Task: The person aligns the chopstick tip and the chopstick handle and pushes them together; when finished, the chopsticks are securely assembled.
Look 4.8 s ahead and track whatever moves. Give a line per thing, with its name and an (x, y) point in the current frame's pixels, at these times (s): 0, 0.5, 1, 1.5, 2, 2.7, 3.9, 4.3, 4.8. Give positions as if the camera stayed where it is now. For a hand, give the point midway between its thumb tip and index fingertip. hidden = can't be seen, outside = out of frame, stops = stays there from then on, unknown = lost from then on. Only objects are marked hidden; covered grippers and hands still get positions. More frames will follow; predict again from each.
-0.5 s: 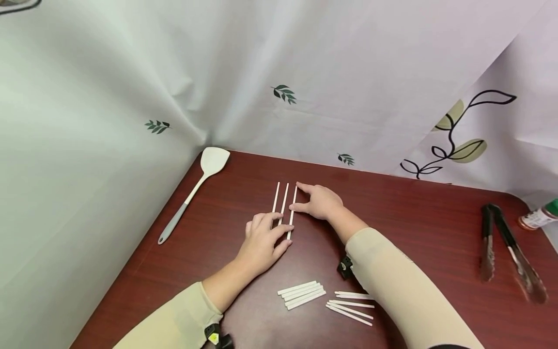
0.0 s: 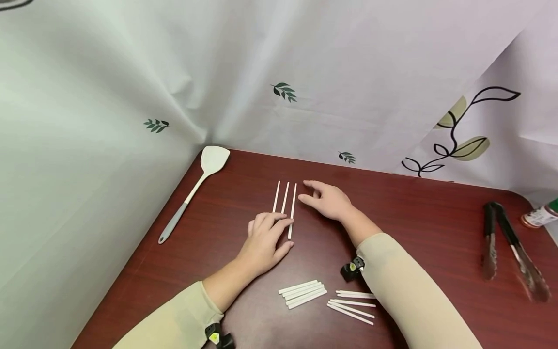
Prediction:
white chopstick handle: (298, 286) (298, 286) (298, 286) (298, 286) (303, 282) (301, 280) (303, 269) (309, 283) (314, 290)
left hand: (289, 235) (300, 252) (307, 274) (306, 281) (308, 290) (306, 289) (310, 274) (319, 290) (323, 298)
right hand: (299, 190) (343, 199) (346, 251) (339, 294) (339, 299) (340, 301) (342, 291) (339, 300) (338, 305)

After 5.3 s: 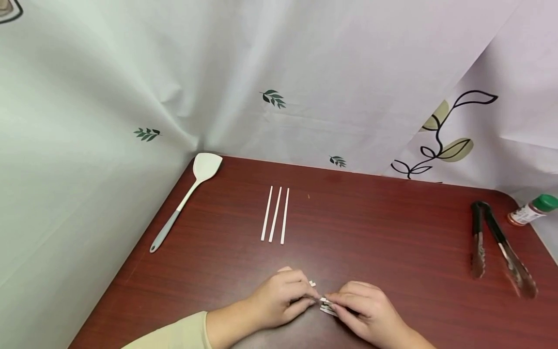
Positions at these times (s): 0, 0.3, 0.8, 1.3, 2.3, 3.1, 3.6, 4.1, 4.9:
white chopstick handle: (306, 296) (307, 295) (307, 297) (306, 300) (308, 302) (309, 261) (307, 260) stops
white chopstick tip: (341, 303) (342, 305) (341, 304) (340, 305) (340, 307) (341, 250) (334, 233) (327, 231) (321, 232)
left hand: (315, 305) (315, 303) (314, 307) (314, 312) (316, 312) (299, 270) stops
right hand: (327, 308) (326, 308) (326, 308) (324, 311) (321, 313) (343, 248) (337, 224) (323, 232) (316, 232)

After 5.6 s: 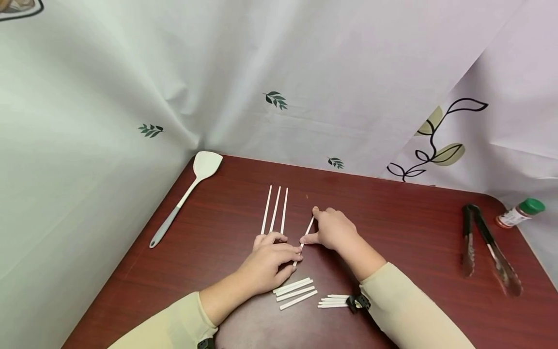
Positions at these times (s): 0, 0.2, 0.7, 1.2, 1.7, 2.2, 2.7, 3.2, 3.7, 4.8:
white chopstick handle: (299, 253) (297, 248) (294, 240) (290, 233) stops
white chopstick tip: (310, 226) (306, 220) (300, 213) (297, 207) (297, 205) stops
left hand: (296, 266) (294, 261) (290, 252) (288, 245) (287, 242) (287, 241) (286, 240) (286, 239) (288, 241) (292, 254)
right hand: (305, 226) (301, 222) (294, 213) (291, 207) (291, 205) (292, 205) (292, 204) (293, 203) (308, 190) (342, 226)

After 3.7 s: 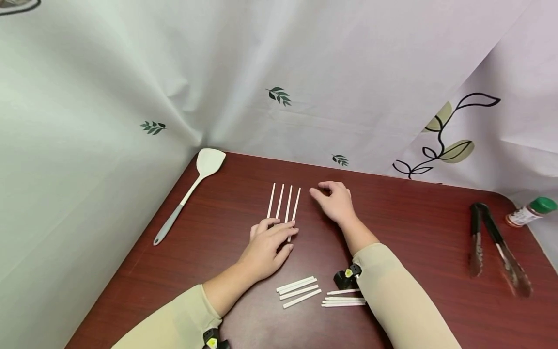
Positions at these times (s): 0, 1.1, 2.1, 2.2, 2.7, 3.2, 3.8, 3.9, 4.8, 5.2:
white chopstick handle: (299, 292) (299, 292) (299, 292) (299, 292) (300, 287) (300, 286) (299, 282) (299, 279) (302, 273) (304, 274)
white chopstick tip: (346, 292) (346, 292) (346, 292) (346, 292) (346, 292) (362, 294) (364, 293) (365, 286) (371, 281) (370, 281)
left hand: (292, 240) (296, 253) (305, 286) (305, 289) (304, 289) (304, 290) (303, 289) (303, 286) (307, 276) (308, 278)
right hand: (312, 188) (346, 225) (333, 277) (331, 283) (329, 297) (330, 302) (331, 298) (333, 291) (337, 285) (335, 286)

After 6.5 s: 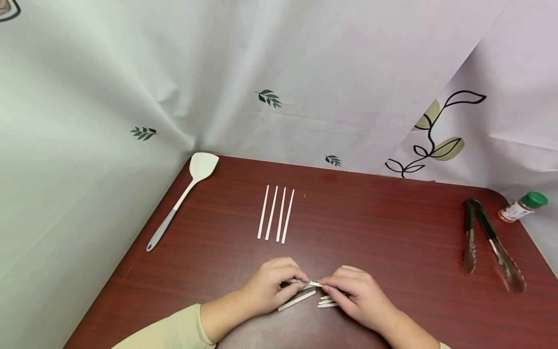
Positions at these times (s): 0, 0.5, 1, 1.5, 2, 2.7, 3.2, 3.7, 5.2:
white chopstick handle: (302, 282) (302, 284) (302, 285) (302, 286) (301, 287) (311, 259) (305, 258) (302, 255) (298, 231)
white chopstick tip: (338, 287) (337, 289) (336, 288) (336, 288) (334, 289) (342, 245) (332, 231) (318, 227) (300, 204)
left hand: (304, 287) (304, 289) (306, 292) (306, 294) (306, 294) (299, 270) (301, 269) (299, 270) (296, 244)
right hand: (319, 291) (318, 292) (319, 291) (317, 292) (317, 293) (343, 246) (338, 223) (314, 229) (297, 214)

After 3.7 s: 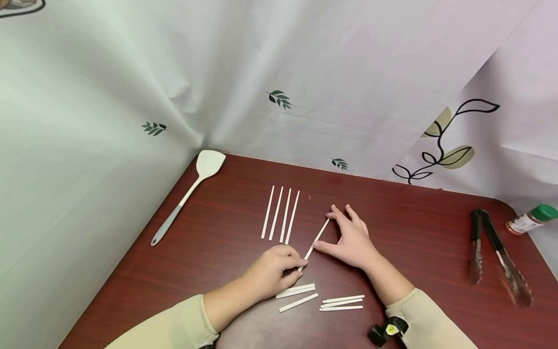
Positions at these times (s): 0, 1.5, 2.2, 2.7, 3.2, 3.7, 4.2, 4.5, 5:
white chopstick handle: (306, 257) (302, 232) stops
white chopstick tip: (323, 230) (306, 205) stops
left hand: (302, 271) (300, 245) (300, 245) (300, 247) (300, 260) (295, 280) (297, 292) stops
right hand: (318, 231) (302, 215) (302, 216) (311, 222) (324, 250) (329, 279) (327, 306) (326, 312) (328, 311)

